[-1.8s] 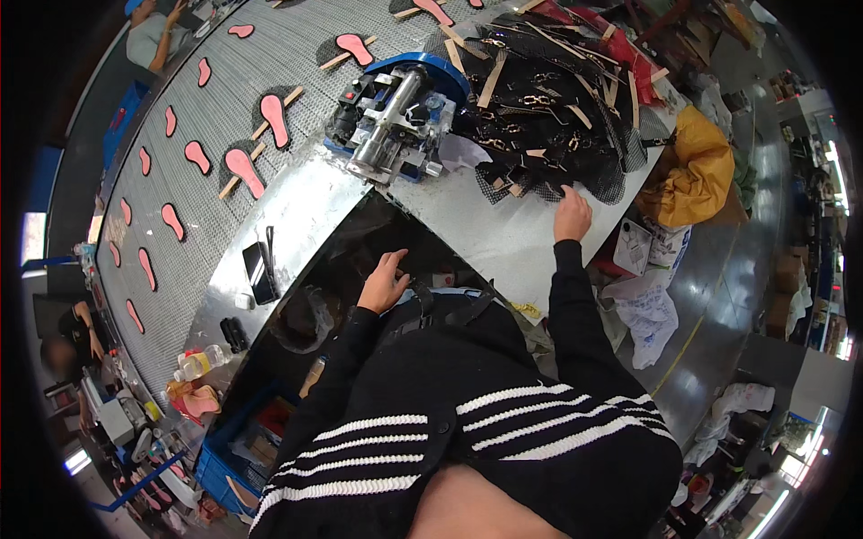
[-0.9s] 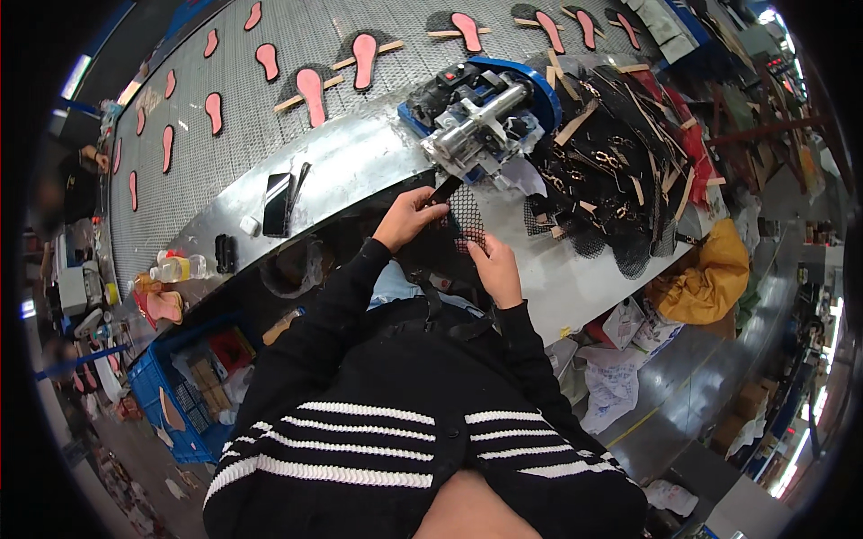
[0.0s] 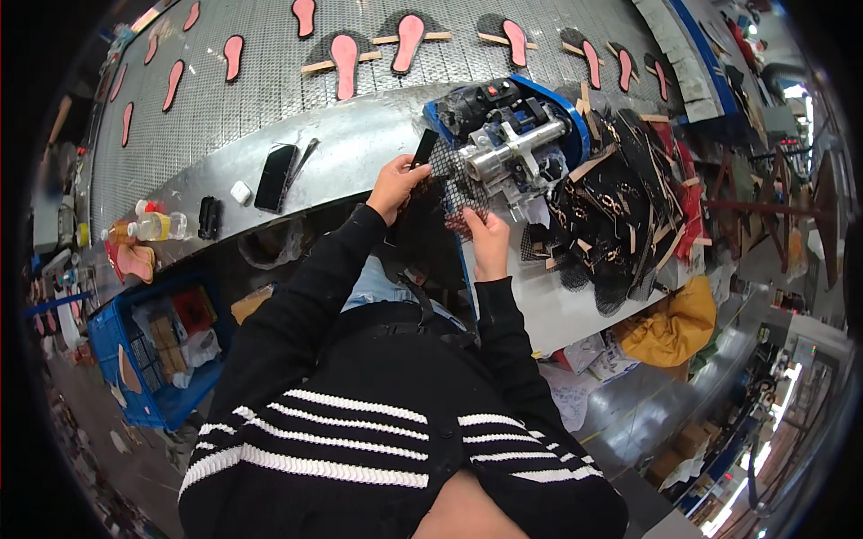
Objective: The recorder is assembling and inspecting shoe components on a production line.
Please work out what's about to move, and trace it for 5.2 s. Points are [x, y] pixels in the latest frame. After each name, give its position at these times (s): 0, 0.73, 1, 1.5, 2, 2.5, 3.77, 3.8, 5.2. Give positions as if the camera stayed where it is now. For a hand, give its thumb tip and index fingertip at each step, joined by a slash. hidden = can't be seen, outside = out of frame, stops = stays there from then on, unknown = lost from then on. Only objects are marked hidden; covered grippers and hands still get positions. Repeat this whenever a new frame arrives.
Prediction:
black mesh shoe upper with gold buckle: [438, 186] [438, 199] [426, 194] [335, 146] outside [336, 54] stops
pink insole with black edge: [303, 15] [303, 15] [303, 15] [303, 15] [303, 15] [320, 8] [337, 65] stops
left hand: [429, 167]/[428, 167] [418, 209]/[438, 218] [408, 204]/[433, 212] [317, 154]/[330, 145] [264, 15]/outside [336, 35]/[315, 18] [351, 161]/[331, 127] [360, 179]/[343, 141] [480, 276]/[492, 251]
right hand: [468, 210]/[459, 213] [457, 206]/[457, 224] [442, 179]/[441, 196] [377, 155]/[368, 169] [393, 174]/[386, 180] [392, 201]/[386, 208] [498, 292]/[493, 289] [513, 297]/[508, 294] [600, 320]/[601, 323]

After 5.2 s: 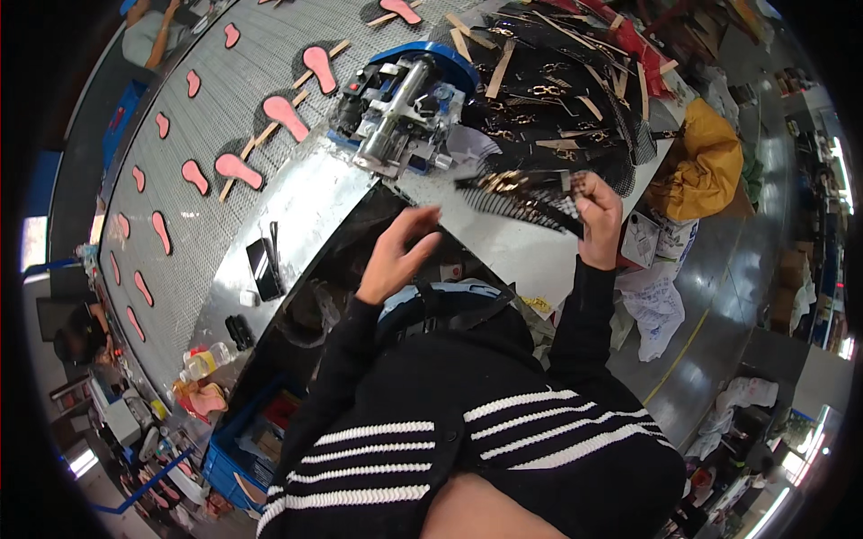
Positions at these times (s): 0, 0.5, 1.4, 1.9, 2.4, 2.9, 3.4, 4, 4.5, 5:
black mesh shoe upper with gold buckle: [519, 199] [501, 234] [431, 205] [419, 204] [379, 191] [401, 216] [361, 199] [198, 260] [207, 191] [217, 174]
pink insole with black edge: [196, 177] [196, 177] [196, 177] [196, 177] [196, 177] [196, 177] [196, 177] [196, 177] [196, 177] [212, 142]
left hand: [436, 240]/[436, 211] [479, 267]/[477, 271] [406, 203]/[418, 193] [396, 187]/[401, 198] [354, 176]/[360, 184] [378, 225]/[391, 228] [348, 230]/[364, 221] [182, 279]/[179, 262] [230, 200]/[213, 184] [237, 146]/[213, 143]
right hand: [579, 205]/[584, 208] [550, 219]/[531, 217] [467, 259]/[459, 220] [439, 226]/[433, 230] [406, 188]/[404, 196] [436, 190]/[434, 198] [366, 187]/[372, 195] [296, 261]/[297, 271] [322, 240]/[324, 245] [334, 244]/[337, 246]

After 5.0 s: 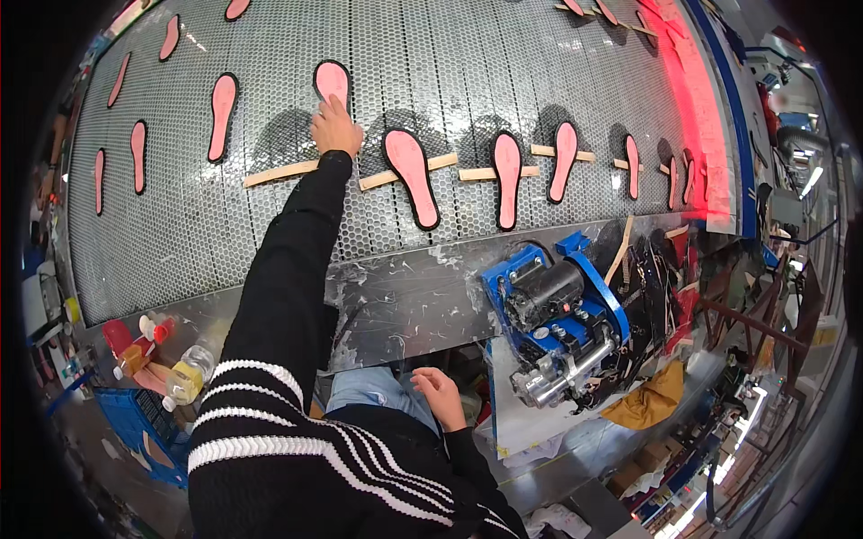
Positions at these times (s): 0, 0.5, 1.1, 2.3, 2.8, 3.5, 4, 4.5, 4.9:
black mesh shoe upper with gold buckle: hidden hidden hidden [596, 404] [556, 441] [540, 432] [525, 425] [501, 390] [494, 374]
pink insole with black edge: [332, 94] [292, 144] [374, 270] stops
left hand: [353, 124]/[330, 94] [316, 175]/[274, 143] [380, 371]/[366, 353] [488, 432]/[504, 421] [543, 460]/[564, 446] [530, 448]/[553, 450] [506, 455]/[522, 457] [500, 400]/[493, 392] [494, 380]/[494, 380]
right hand: [420, 377]/[416, 373] [416, 385]/[414, 377] [538, 398]/[541, 394] [617, 407]/[612, 410] [568, 453]/[576, 445] [618, 441]/[618, 436] [545, 435]/[548, 425] [520, 405]/[522, 399] [521, 397]/[518, 394]

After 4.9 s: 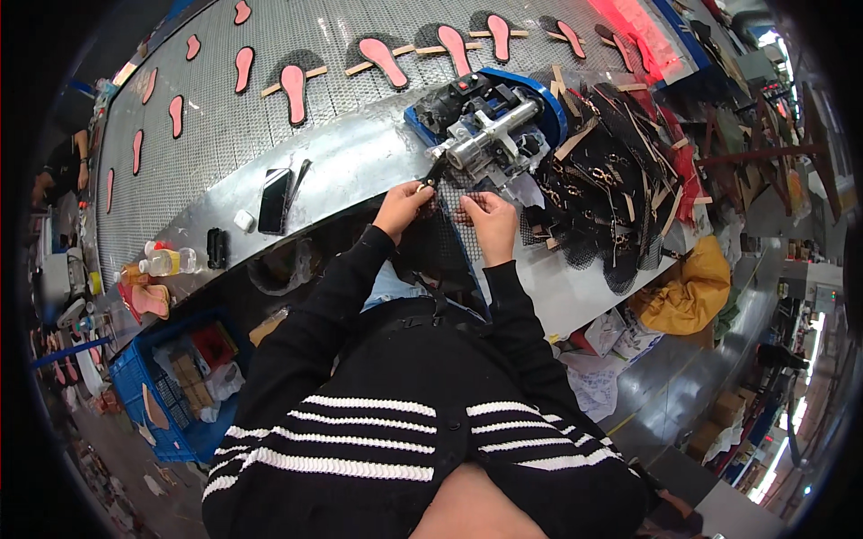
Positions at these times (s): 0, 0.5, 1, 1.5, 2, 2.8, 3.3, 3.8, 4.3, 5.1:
black mesh shoe upper with gold buckle: [442, 202] [416, 206] [425, 188] [340, 193] [127, 108] [248, 99] stops
pink insole with black edge: [244, 69] [244, 69] [244, 69] [244, 69] [244, 69] [257, 56] [280, 51] [274, 40] [237, 114] [266, 114]
left hand: [432, 192]/[436, 197] [401, 206]/[403, 212] [404, 214]/[417, 216] [317, 207]/[331, 197] [138, 111]/[136, 108] [271, 76]/[254, 69] [301, 53]/[272, 52] [294, 47]/[260, 51] [254, 138]/[230, 116] [348, 261]/[343, 222]
right hand: [465, 199]/[464, 202] [465, 212]/[461, 216] [443, 189]/[436, 204] [360, 196]/[349, 209] [338, 244]/[335, 246] [344, 225]/[343, 230] [367, 211]/[367, 217] [372, 222]/[370, 226] [380, 232]/[378, 233] [598, 247]/[615, 255]

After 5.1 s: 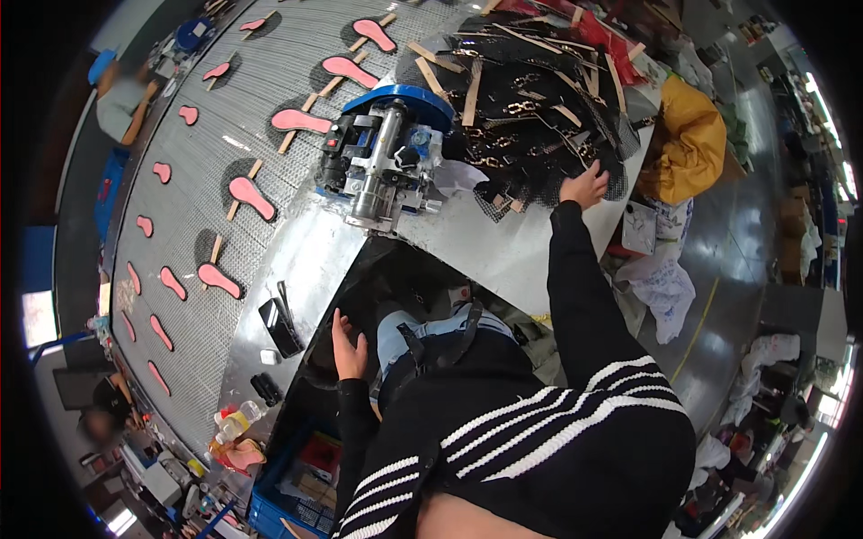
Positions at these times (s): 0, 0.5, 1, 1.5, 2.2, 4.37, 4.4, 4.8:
black mesh shoe upper with gold buckle: [583, 159] [584, 173] [469, 280] [427, 247] [389, 262] [403, 253] [402, 253] [405, 261]
left hand: [362, 338]/[337, 311] [379, 342]/[370, 318] [448, 286]/[447, 279] [399, 243]/[405, 252] [364, 269]/[367, 270] [381, 288]/[390, 268] [379, 287]/[389, 267] [388, 294]/[403, 275]
right hand: [576, 173]/[597, 169] [590, 184]/[596, 188] [471, 274]/[474, 269] [439, 261]/[433, 266] [406, 244]/[405, 250] [412, 252]/[400, 254] [407, 254]/[396, 257] [407, 262]/[392, 259]

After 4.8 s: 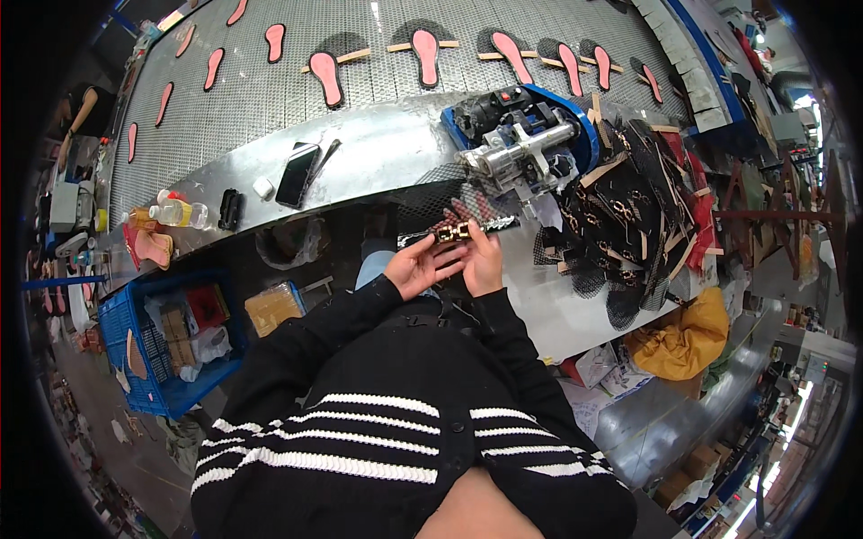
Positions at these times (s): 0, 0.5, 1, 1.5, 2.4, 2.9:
black mesh shoe upper with gold buckle: [453, 222] [466, 231] [443, 195] [376, 187] [286, 91] [301, 89]
pink insole with black edge: [275, 42] [275, 42] [275, 42] [275, 42] [275, 42] outside
left hand: [428, 233]/[453, 230] [440, 241]/[463, 241] [418, 214]/[446, 209] [348, 193]/[365, 187] [294, 107]/[285, 87] [307, 52]/[284, 40]
right hand: [472, 225]/[460, 211] [491, 233]/[474, 225] [464, 192]/[451, 193] [396, 184]/[377, 185] [390, 231]/[385, 237] [402, 255]/[397, 261]

